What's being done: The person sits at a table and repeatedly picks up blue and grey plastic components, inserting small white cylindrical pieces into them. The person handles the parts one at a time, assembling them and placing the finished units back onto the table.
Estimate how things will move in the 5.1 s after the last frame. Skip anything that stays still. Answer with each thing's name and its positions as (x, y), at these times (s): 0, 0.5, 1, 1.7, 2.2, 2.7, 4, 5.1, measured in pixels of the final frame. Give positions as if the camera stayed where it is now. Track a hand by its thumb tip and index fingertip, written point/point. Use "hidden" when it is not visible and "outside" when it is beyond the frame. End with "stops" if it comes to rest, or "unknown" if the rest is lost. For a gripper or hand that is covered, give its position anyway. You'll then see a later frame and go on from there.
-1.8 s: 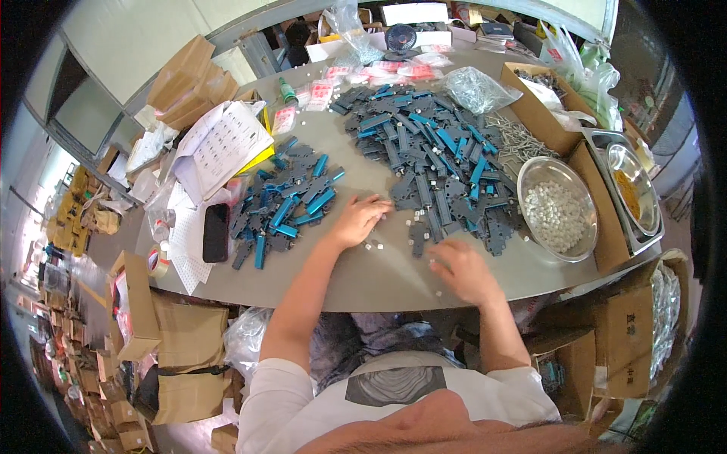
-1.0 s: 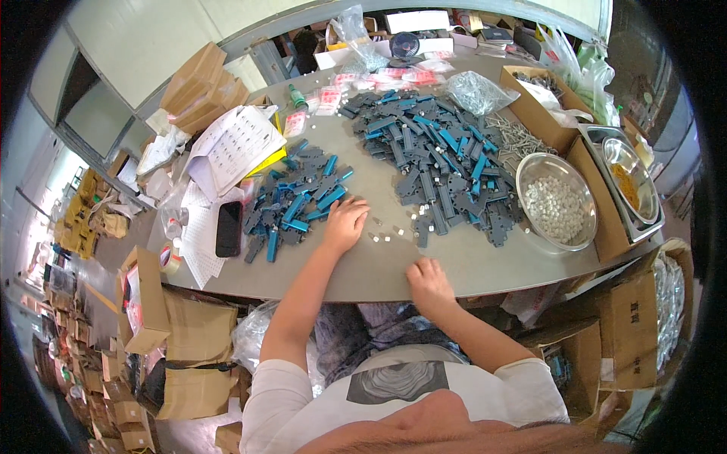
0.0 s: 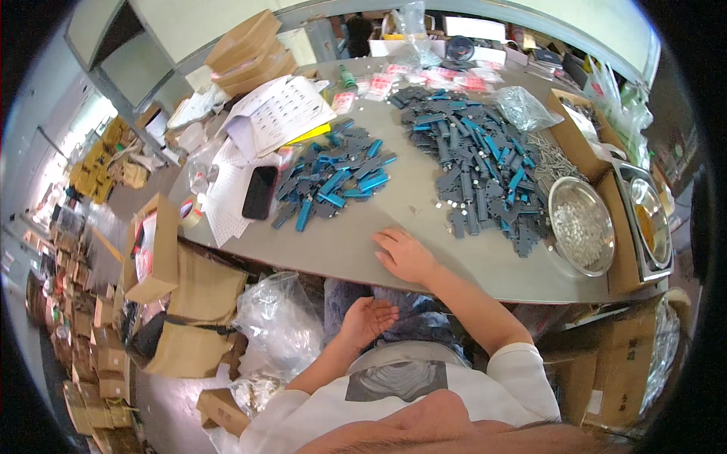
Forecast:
small white cylinders: (423, 240) (436, 259) (449, 280) hidden hidden hidden hidden hidden
grey plastic cover plate: (457, 221) (457, 221) (457, 221) (457, 221) (450, 222) (496, 161) (462, 184) (453, 201)
blue and grey plastic housing: hidden hidden hidden (473, 220) (473, 220) (473, 220) (473, 220) (472, 196)
left hand: (368, 296)/(386, 299) (374, 290)/(387, 290) (457, 282)/(462, 263) (437, 222)/(433, 214) (406, 203)/(405, 198) (466, 197)/(451, 185) (448, 187)/(453, 181) (441, 211)/(448, 197)
right hand: (382, 255)/(379, 238) (373, 307)/(370, 302) (463, 261)/(448, 256) (507, 220)/(509, 213) (464, 236)/(464, 228) (500, 175)/(503, 168) (474, 181)/(471, 186) (472, 210)/(479, 196)

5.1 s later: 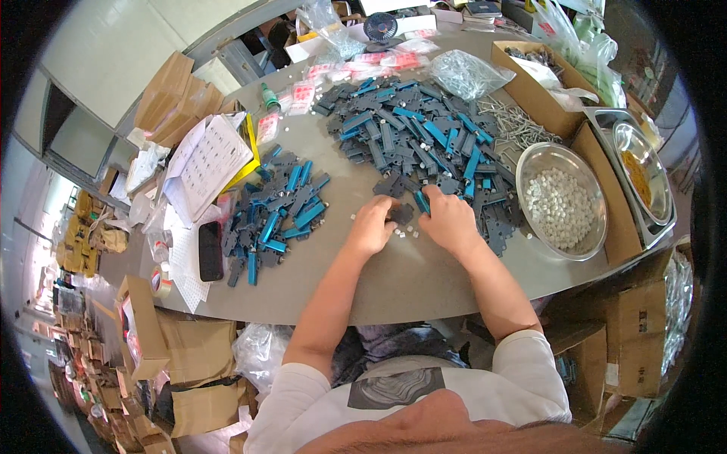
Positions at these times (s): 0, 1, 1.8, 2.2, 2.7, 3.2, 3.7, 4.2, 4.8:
grey plastic cover plate: (401, 213) (385, 194) hidden hidden hidden hidden hidden hidden hidden
blue and grey plastic housing: (421, 202) (392, 205) (347, 185) hidden hidden hidden hidden hidden hidden
small white cylinders: (406, 233) (406, 233) (395, 235) (395, 225) (394, 212) hidden hidden hidden hidden
grey plastic cover plate: (391, 185) (391, 185) (391, 185) (391, 185) (391, 185) (391, 185) (376, 187) (375, 199) (379, 195)
blue and grey plastic housing: hidden hidden hidden (435, 204) (435, 204) (435, 204) (425, 199) (406, 192) (407, 196)
left hand: (393, 224)/(396, 206) (386, 190)/(390, 187) (335, 177)/(340, 177) (341, 194)/(330, 180) (392, 209)/(392, 203) (393, 199)/(391, 183) (378, 195)/(376, 186) (387, 201)/(387, 185) (398, 206)/(397, 184)
right hand: (427, 216)/(432, 196) (401, 212)/(404, 200) (400, 228)/(410, 219) (394, 243)/(395, 237) (400, 205)/(393, 204) (550, 150)/(550, 150) (422, 213)/(435, 194) (417, 194)/(414, 187) (415, 200)/(411, 190)

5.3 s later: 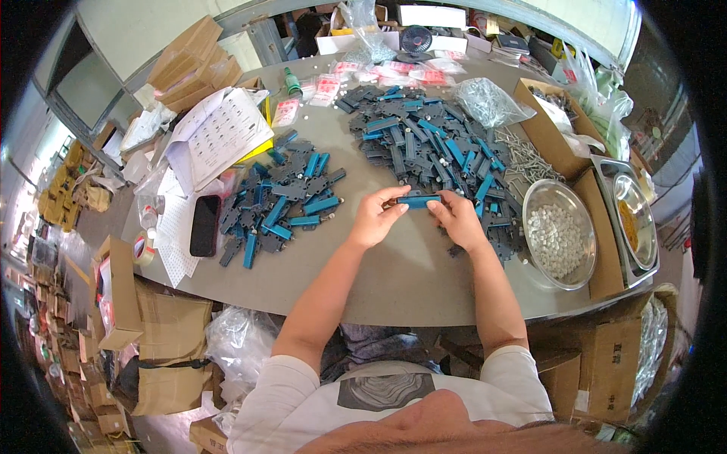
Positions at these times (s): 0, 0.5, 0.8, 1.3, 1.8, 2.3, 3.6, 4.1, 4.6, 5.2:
blue and grey plastic housing: (418, 201) (388, 179) (312, 170) hidden hidden hidden hidden hidden hidden hidden
grey plastic component: hidden hidden hidden (368, 177) (369, 179) (287, 177) hidden hidden hidden hidden
blue and grey plastic housing: hidden hidden hidden hidden hidden hidden (386, 164) (398, 205) (406, 209) (397, 209)
grey plastic cover plate: hidden hidden hidden hidden hidden hidden (440, 172) (410, 192) (415, 191) (401, 201)
left hand: (406, 210)/(408, 188) (374, 190)/(370, 174) (319, 181)/(311, 168) (409, 216)/(411, 202) (363, 191)/(362, 183) (293, 166)/(288, 169) (383, 174)/(379, 173) (414, 216)/(412, 192) (410, 222)/(412, 196) (377, 182)/(402, 191)
right hand: (429, 205)/(436, 206) (459, 185)/(462, 194) (457, 211)/(468, 195) (460, 198)/(461, 186) (459, 185)/(460, 179) (449, 193)/(459, 170) (439, 191)/(438, 177) (423, 203)/(422, 188) (423, 200)/(426, 202) (409, 211)/(411, 210)

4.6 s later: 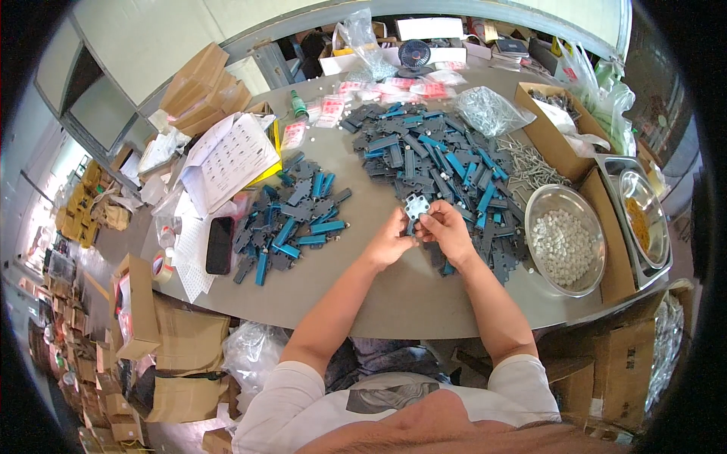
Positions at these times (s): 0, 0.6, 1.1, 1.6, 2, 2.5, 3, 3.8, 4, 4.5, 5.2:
blue and grey plastic housing: (410, 225) (400, 225) (402, 217) (401, 217) (311, 203) hidden hidden hidden hidden hidden hidden
grey plastic cover plate: (417, 207) (403, 217) (403, 214) (401, 215) (311, 201) hidden hidden hidden hidden hidden hidden
grey plastic cover plate: (410, 223) (410, 223) (410, 223) (410, 223) (410, 223) (415, 219) (415, 213) (416, 218) (421, 211) hidden hidden
blue and grey plastic housing: hidden hidden hidden hidden hidden (462, 194) (431, 209) (423, 216) stops
left hand: (414, 238)/(416, 211) (379, 200)/(405, 208) (401, 209)/(416, 207) (387, 203)/(411, 203) (308, 191)/(301, 195) (411, 237)/(411, 214) (414, 222)/(409, 206) (413, 224)/(420, 219) (412, 224)/(419, 218) (406, 214)/(416, 213) (411, 222)/(411, 210)
right hand: (425, 215)/(428, 217) (412, 227)/(413, 226) (415, 222)/(418, 223) (412, 229)/(416, 235) (492, 207)/(485, 197) (461, 204)/(467, 189) (432, 220)/(433, 202) (427, 224)/(421, 207) (430, 219)/(432, 201) (432, 219)/(434, 209) (431, 226)/(442, 227)

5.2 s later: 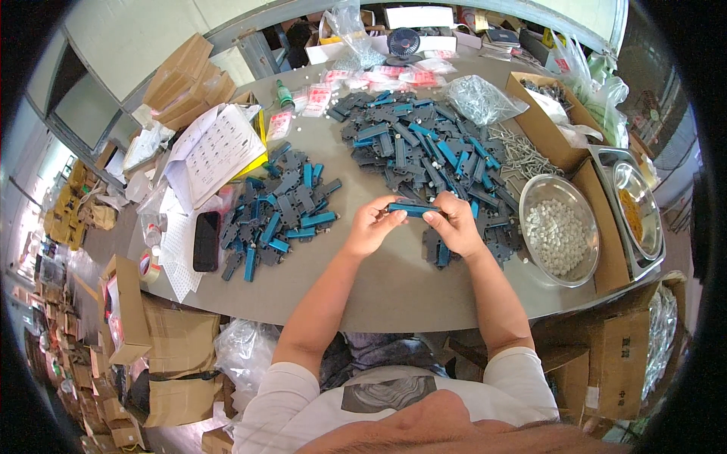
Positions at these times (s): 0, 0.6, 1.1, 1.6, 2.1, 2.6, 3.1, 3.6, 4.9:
blue and grey plastic housing: (412, 209) (410, 204) (302, 186) hidden hidden hidden hidden hidden hidden
grey plastic cover plate: (431, 244) (431, 244) (431, 244) (433, 240) (417, 223) (398, 210) (392, 200) hidden hidden
blue and grey plastic housing: hidden hidden hidden hidden hidden (413, 202) (403, 205) (391, 200) hidden
blue and grey plastic housing: (443, 254) (443, 254) (443, 254) (443, 254) (443, 254) (443, 254) (443, 254) (443, 254) (432, 240)
left hand: (402, 213)/(402, 200) (397, 215)/(388, 202) (314, 181)/(300, 182) (440, 247)/(432, 222) (415, 238)/(417, 212) (401, 214)/(395, 197) (404, 208)/(400, 191) (383, 195)/(384, 185) (425, 249)/(428, 231)
right hand: (424, 217)/(434, 217) (425, 212)/(430, 195) (483, 190)/(491, 182) (466, 209)/(463, 195) (458, 205)/(456, 195) (420, 214)/(427, 203) (411, 218)/(412, 201) (409, 212)/(416, 208) (458, 186)/(462, 189)

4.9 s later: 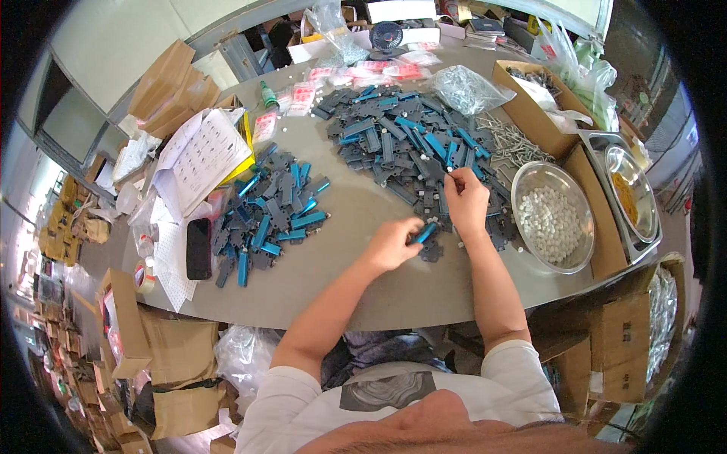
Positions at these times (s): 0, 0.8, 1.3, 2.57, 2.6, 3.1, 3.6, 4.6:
blue and grey plastic housing: (424, 235) (377, 205) (375, 199) hidden hidden hidden hidden hidden
grey plastic cover plate: hidden hidden hidden (424, 230) (423, 229) (403, 198) (403, 193) hidden
blue and grey plastic housing: hidden hidden hidden (462, 173) (454, 174) (417, 199) (410, 199) (332, 167)
left hand: (418, 243)/(421, 225) (392, 211)/(387, 186) (375, 192)/(380, 188) (423, 239)/(422, 222) (421, 236)/(420, 220) (391, 203)/(394, 195) (391, 201)/(393, 195) (329, 184)/(321, 180)
right hand: (448, 178)/(453, 180) (406, 203)/(406, 204) (398, 210)/(401, 216) (464, 179)/(468, 169) (460, 180)/(464, 169) (427, 195)/(428, 187) (423, 194)/(426, 190) (440, 182)/(446, 184)

